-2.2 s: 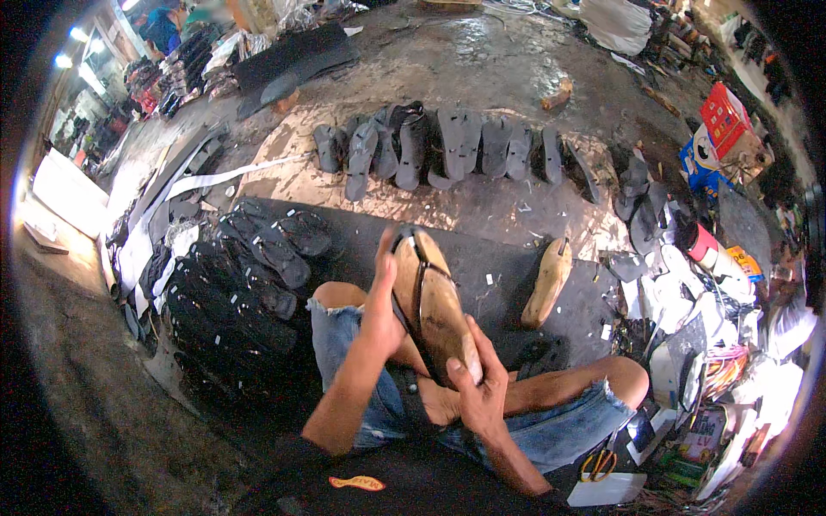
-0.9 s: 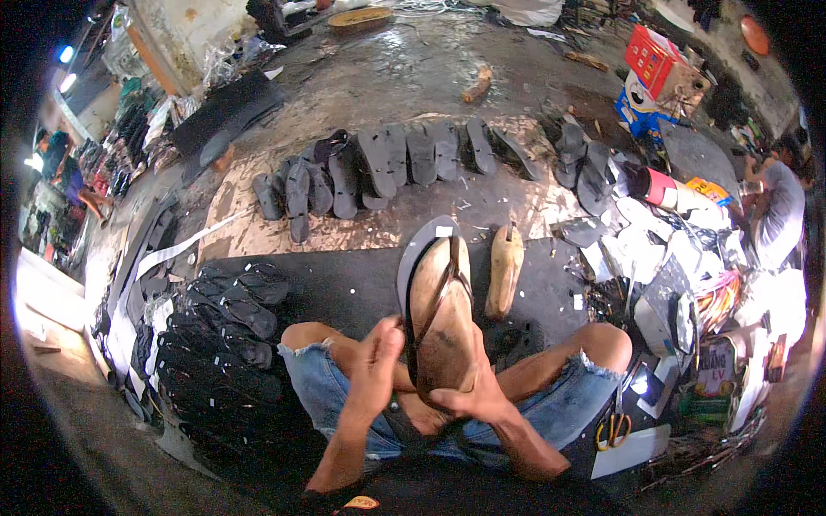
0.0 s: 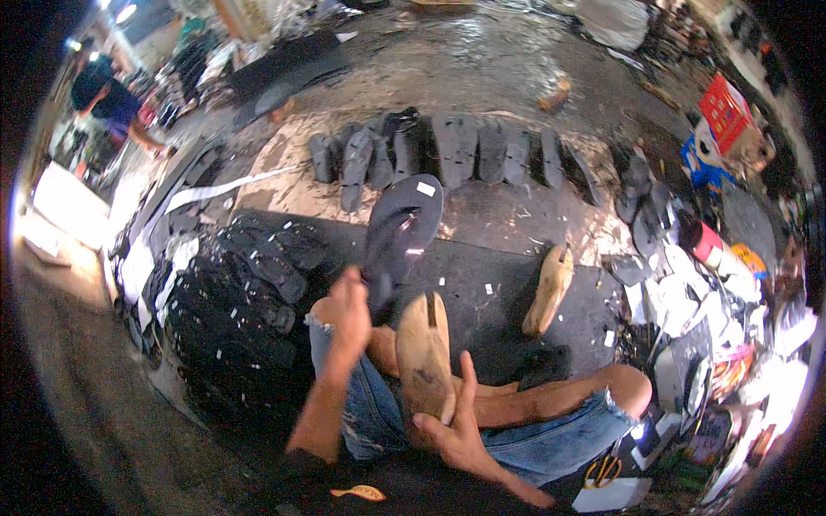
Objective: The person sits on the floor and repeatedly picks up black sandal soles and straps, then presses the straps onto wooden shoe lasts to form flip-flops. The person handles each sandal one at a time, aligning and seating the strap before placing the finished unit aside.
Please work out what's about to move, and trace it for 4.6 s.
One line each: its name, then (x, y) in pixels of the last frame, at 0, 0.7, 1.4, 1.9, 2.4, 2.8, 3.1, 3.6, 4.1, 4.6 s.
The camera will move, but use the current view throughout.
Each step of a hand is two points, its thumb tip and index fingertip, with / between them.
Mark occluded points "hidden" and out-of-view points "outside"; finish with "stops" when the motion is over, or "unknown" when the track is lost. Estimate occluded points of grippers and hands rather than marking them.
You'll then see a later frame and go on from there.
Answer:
wooden shoe last: (425, 361) (511, 311) stops
wooden shoe last: (549, 290) (549, 290) (549, 290) (549, 290) (549, 290) (555, 278) (524, 312) (444, 341) (412, 319) (390, 344)
black flip-flop: (399, 239) (418, 302) (254, 297) (270, 289) stops
black flip-flop: hidden hidden (457, 144) (411, 281) (493, 375) (417, 286) (370, 260) (390, 282) (419, 345) (420, 331)
left hand: (366, 285)/(370, 279) (375, 334)/(370, 288) (272, 314)/(269, 313) (391, 304)/(362, 261) (454, 379)/(476, 362) (389, 260)/(415, 222) (321, 229)/(311, 208) (365, 251)/(372, 229) (381, 330)/(409, 324) (382, 316)/(403, 310)
right hand: (421, 404)/(471, 343) (470, 296)/(473, 269) (462, 179)/(471, 164) (462, 335)/(462, 310) (487, 382)/(491, 345) (539, 306)/(569, 284) (542, 350)/(545, 330) (470, 397)/(483, 358) (447, 384)/(451, 355) (441, 382)/(417, 379)

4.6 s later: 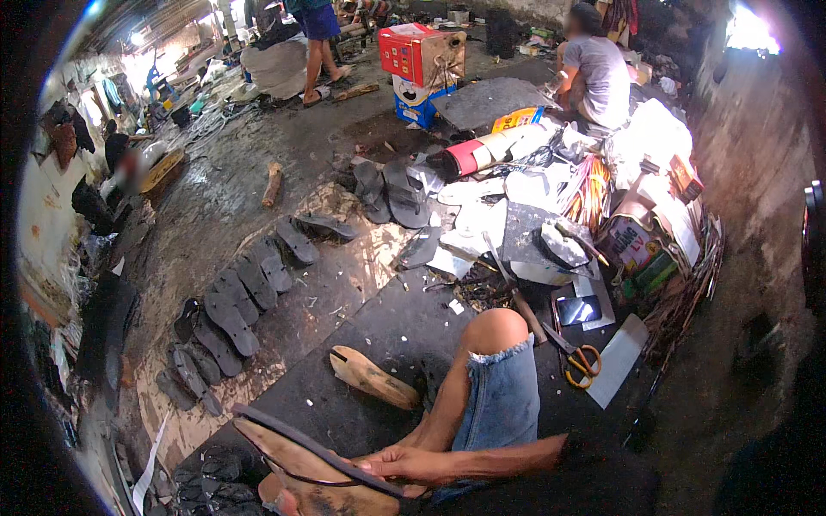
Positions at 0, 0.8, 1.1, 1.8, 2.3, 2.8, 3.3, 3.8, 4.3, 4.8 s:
wooden shoe last: (316, 477) (328, 442) (326, 425) (362, 324) (362, 324) (362, 324) (362, 324) (362, 324) (362, 324) (352, 345)
black flip-flop: (316, 454) (299, 443) (298, 427) (300, 416) (230, 509) outside stops
black flip-flop: (296, 241) (296, 241) (296, 241) (296, 241) (296, 241) (296, 241) (243, 275) (328, 444) (356, 437) (265, 428)
left hand: (290, 467)/(303, 449) (348, 478)/(349, 451) (311, 448)/(334, 416) (294, 447)/(338, 415) outside outside (240, 447)/(224, 441) (324, 450)/(296, 429) (335, 451)/(316, 436) (210, 433)/(200, 418)
right hand: (369, 468)/(357, 480) (381, 498)/(346, 427) (366, 483)/(339, 405) (309, 384)/(263, 346) (329, 257)/(330, 237) (327, 255)/(326, 244) (301, 284)/(300, 282) (358, 443)/(318, 422) (367, 419)/(336, 391) (385, 363)/(379, 338)

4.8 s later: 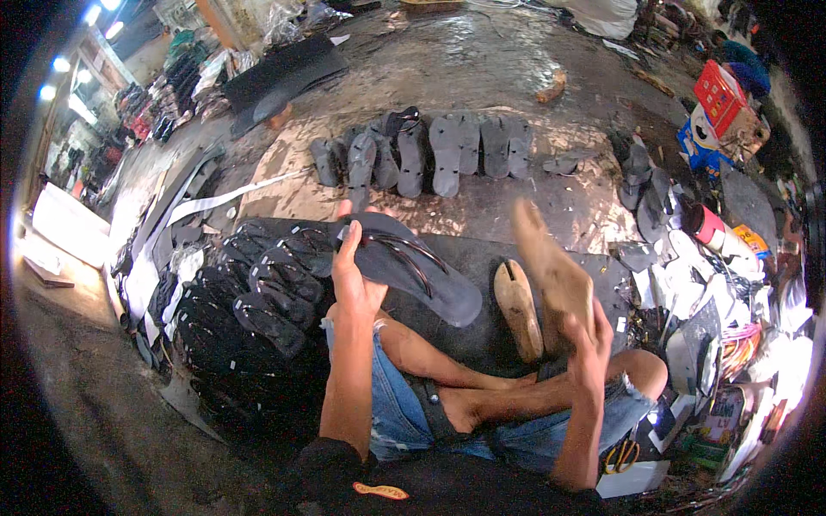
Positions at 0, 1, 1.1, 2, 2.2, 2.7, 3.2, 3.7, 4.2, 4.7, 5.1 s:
wooden shoe last: (555, 276) (458, 302) (444, 308) (488, 316) (513, 322) (480, 317) (552, 279) (566, 259) stops
black flip-flop: (413, 267) (442, 280) (443, 286) (485, 294) (494, 302) (470, 287) (436, 270) (483, 303) (239, 363) hidden hidden
black flip-flop: (564, 164) (564, 164) (564, 164) (564, 164) (564, 164) (564, 164) (564, 164) (564, 164) (538, 235) (489, 337) (485, 366)
left hand: (357, 228)/(354, 205) (427, 296)/(448, 283) (425, 316)/(448, 308) (484, 337)/(470, 306) (470, 345)/(470, 328) (467, 361)/(481, 332) (411, 285)/(461, 285) (471, 374)/(481, 351) (252, 383)/(247, 382) (475, 340)/(478, 314) (471, 369)/(485, 359)
right hand: (569, 316)/(574, 291) (468, 373)/(485, 332) (470, 373)/(474, 339) (474, 398)/(528, 332) (496, 408)/(530, 331) (464, 410)/(519, 313) (548, 317)/(577, 267) (473, 284)/(449, 218) (576, 160)/(570, 149) (519, 344)/(514, 300) (503, 374)/(515, 336)

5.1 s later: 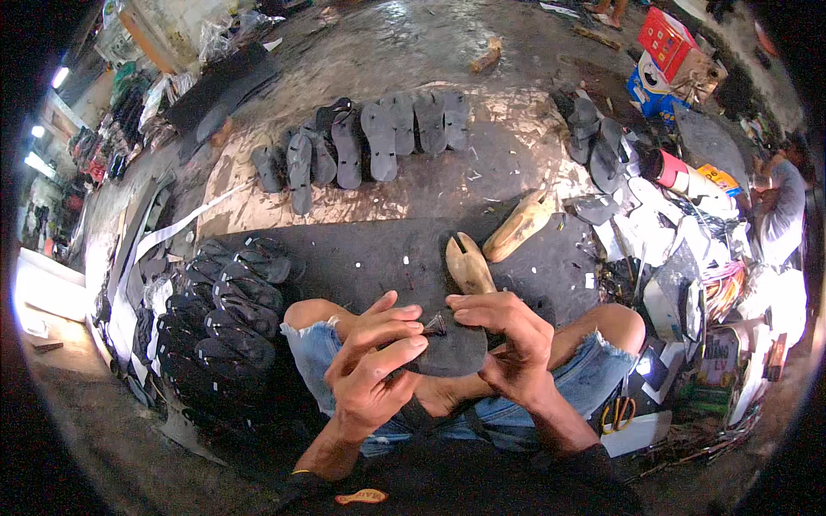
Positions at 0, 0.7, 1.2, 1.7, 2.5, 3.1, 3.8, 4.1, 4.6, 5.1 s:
wooden shoe last: (470, 267) (462, 286) (391, 313) (401, 329) (457, 286) (432, 295) (457, 246) stops
black flip-flop: (447, 346) (337, 269) (359, 287) (417, 304) (433, 259) (408, 280) (342, 266) (335, 331) (253, 422) hidden
black flip-flop: (379, 139) (379, 139) (379, 139) (379, 139) (379, 139) (379, 139) (379, 139) (393, 139) (415, 139) (376, 340)
left hand: (420, 351)/(425, 340) (291, 241)/(295, 212) (328, 256)/(333, 222) (360, 325)/(397, 323) (420, 314)/(413, 301) (438, 350)/(447, 316) (350, 313)/(318, 289) (317, 379)/(310, 365) (282, 431)/(267, 434) (397, 354)/(379, 327)
right hand: (457, 352)/(458, 312) (474, 321)/(476, 277) (429, 373)/(429, 316) (441, 331)/(432, 330) (434, 382)/(464, 302) (421, 394)/(467, 285) (436, 270)/(462, 224) (358, 239)/(355, 216) (466, 147)/(474, 136) (441, 346)/(432, 301)

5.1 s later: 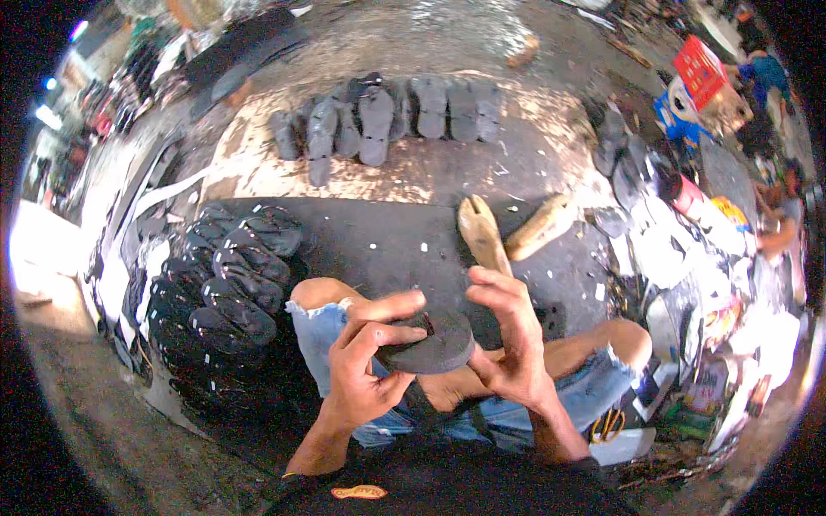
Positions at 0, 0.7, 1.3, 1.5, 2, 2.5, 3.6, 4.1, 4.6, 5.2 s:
wooden shoe last: (483, 236) (483, 236) (480, 250) (494, 265) (428, 296) (429, 325) (453, 314) (492, 323) (432, 274) (501, 261)
black flip-flop: (426, 341) (472, 348) (387, 266) (357, 248) (400, 284) (457, 310) (457, 285) (459, 322) (418, 251) (391, 252)
left hand: (424, 349)/(414, 320) (437, 362)/(437, 340) (367, 241)/(357, 206) (330, 219)/(324, 193) (384, 253)/(381, 220) (389, 315)/(429, 320) (455, 320)/(428, 301) (446, 346)/(460, 332) (390, 302)/(405, 288) (354, 279)/(353, 259)
right hand: (465, 344)/(465, 298) (472, 367)/(453, 317) (481, 295)/(501, 255) (501, 317)/(514, 273) (450, 365)/(462, 312) (466, 331)/(451, 345) (466, 348)/(453, 339) (500, 393)/(471, 340) (425, 354)/(473, 287) (495, 294)/(521, 257)

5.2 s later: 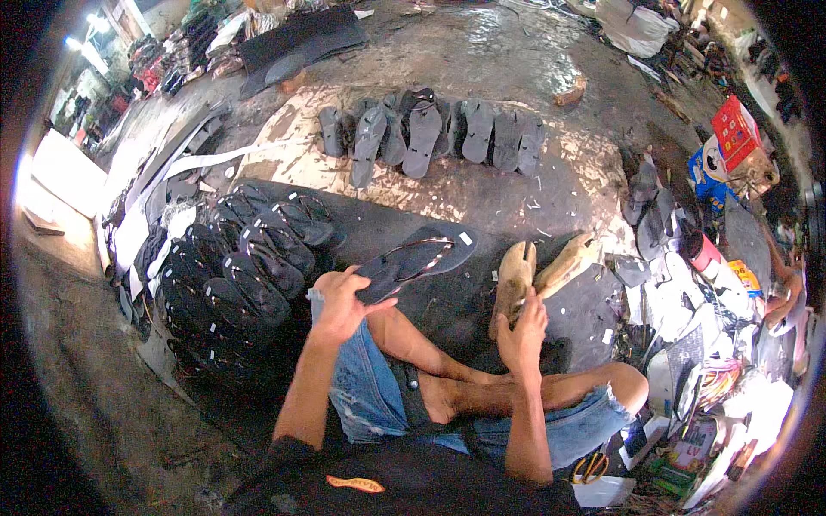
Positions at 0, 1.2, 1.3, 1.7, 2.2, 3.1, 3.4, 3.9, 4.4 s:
wooden shoe last: (567, 264) (567, 264) (567, 264) (567, 264) (567, 264) (470, 330) (443, 312) (435, 335) (456, 335)
black flip-flop: (416, 101) (407, 84) (429, 78) (433, 297) (475, 344) (371, 240) (404, 280) (458, 317) (467, 309)
left hand: (370, 282)/(371, 263) (264, 327)/(266, 319) (284, 309)/(281, 295) (407, 290)/(393, 259) (459, 348)/(467, 327) (354, 222)/(328, 186) (384, 238)/(404, 218) (400, 316)/(439, 322) (445, 358)/(447, 324)
right hand: (502, 317)/(532, 284) (437, 92)/(437, 81) (465, 109)/(477, 101) (452, 332)/(466, 303) (478, 361)/(482, 323) (496, 369)/(501, 338) (460, 373)/(484, 336) (484, 341)/(462, 346) (461, 366)/(447, 360)

